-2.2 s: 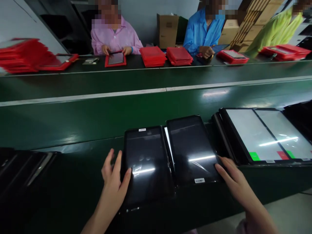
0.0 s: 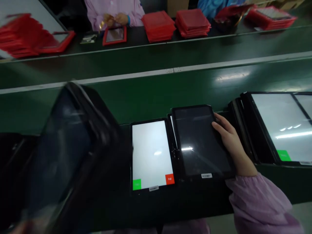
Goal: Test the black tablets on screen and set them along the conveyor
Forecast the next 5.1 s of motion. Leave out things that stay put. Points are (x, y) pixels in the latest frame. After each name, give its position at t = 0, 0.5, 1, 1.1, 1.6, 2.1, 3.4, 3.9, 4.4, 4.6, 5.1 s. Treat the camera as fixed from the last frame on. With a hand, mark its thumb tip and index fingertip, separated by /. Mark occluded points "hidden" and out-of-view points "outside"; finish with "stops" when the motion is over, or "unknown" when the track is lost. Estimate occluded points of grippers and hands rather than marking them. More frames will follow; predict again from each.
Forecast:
black tablet: hidden hidden (133, 158) (133, 158) (139, 151) (145, 151) (147, 153) (148, 150) (148, 151) (148, 152) (131, 139)
black tablet: (201, 142) (201, 140) (201, 142) (201, 142) (201, 142) (201, 142) (198, 144) (202, 143) (201, 142) (199, 142) (180, 133)
right hand: (210, 121)/(209, 114) (212, 119)/(211, 112) (149, 183)/(158, 147) (146, 174)/(160, 142) (149, 167)/(159, 140) (154, 173)/(157, 143) (207, 123)/(209, 112) (220, 115)/(207, 110) (220, 117)/(209, 111) (218, 115)/(207, 112) (200, 106)/(192, 105)

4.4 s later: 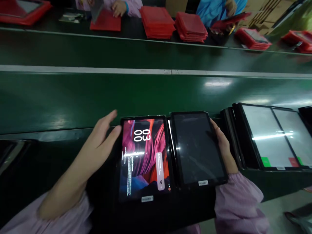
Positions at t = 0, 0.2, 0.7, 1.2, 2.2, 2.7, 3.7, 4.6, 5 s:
black tablet: (145, 158) (145, 159) (125, 145) (123, 145) stops
black tablet: (197, 148) (196, 148) (177, 138) (174, 138) stops
left hand: (122, 126)/(120, 116) (104, 153)/(111, 146) (99, 146)/(103, 132) (106, 140)/(96, 123) unknown
right hand: (216, 125)/(205, 118) (216, 124)/(204, 118) (200, 113)/(190, 111) (182, 177)/(180, 184) (181, 176)/(183, 191) (182, 176)/(183, 191) (183, 173)/(181, 184) (164, 174)/(158, 174) (164, 177)/(161, 174)

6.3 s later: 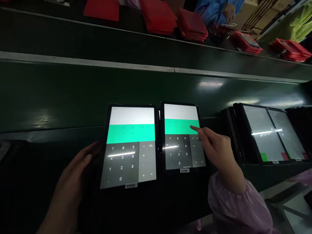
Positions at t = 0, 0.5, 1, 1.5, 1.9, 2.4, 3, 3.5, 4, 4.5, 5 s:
right hand: (197, 128)/(193, 139) (199, 128)/(194, 139) (191, 140)/(181, 145) (177, 143)/(168, 136) (200, 125)/(198, 142) (194, 127)/(191, 140) (145, 134)/(144, 139) (139, 139)/(139, 147) (146, 135)/(146, 144) (148, 133)/(149, 145) (145, 135)/(143, 142)

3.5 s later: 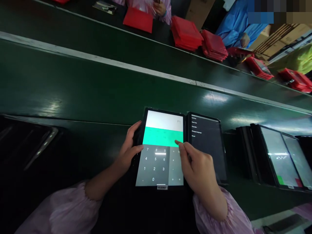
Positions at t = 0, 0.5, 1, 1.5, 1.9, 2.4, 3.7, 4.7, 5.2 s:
left hand: (142, 141)/(140, 122) (143, 143)/(139, 122) (141, 140)/(140, 122) (143, 140)/(140, 124) (141, 137)/(139, 123) (130, 113)/(137, 111) (147, 117)/(148, 105) stops
right hand: (177, 145)/(170, 152) (183, 143)/(176, 150) (187, 142)/(181, 152) (181, 143)/(173, 148) (179, 144)/(169, 142) (214, 129)/(206, 139) (202, 142)/(190, 144) (217, 126)/(208, 135) (219, 130)/(212, 143)

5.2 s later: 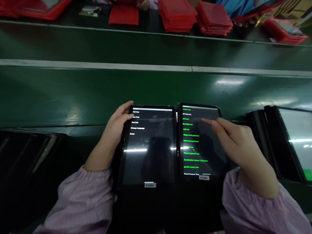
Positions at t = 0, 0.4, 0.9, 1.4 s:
left hand: (134, 113)/(134, 101) (134, 113)/(134, 102) (134, 113)/(135, 102) (128, 118)/(133, 103)
right hand: (209, 119)/(207, 135) (205, 122)/(205, 140) stops

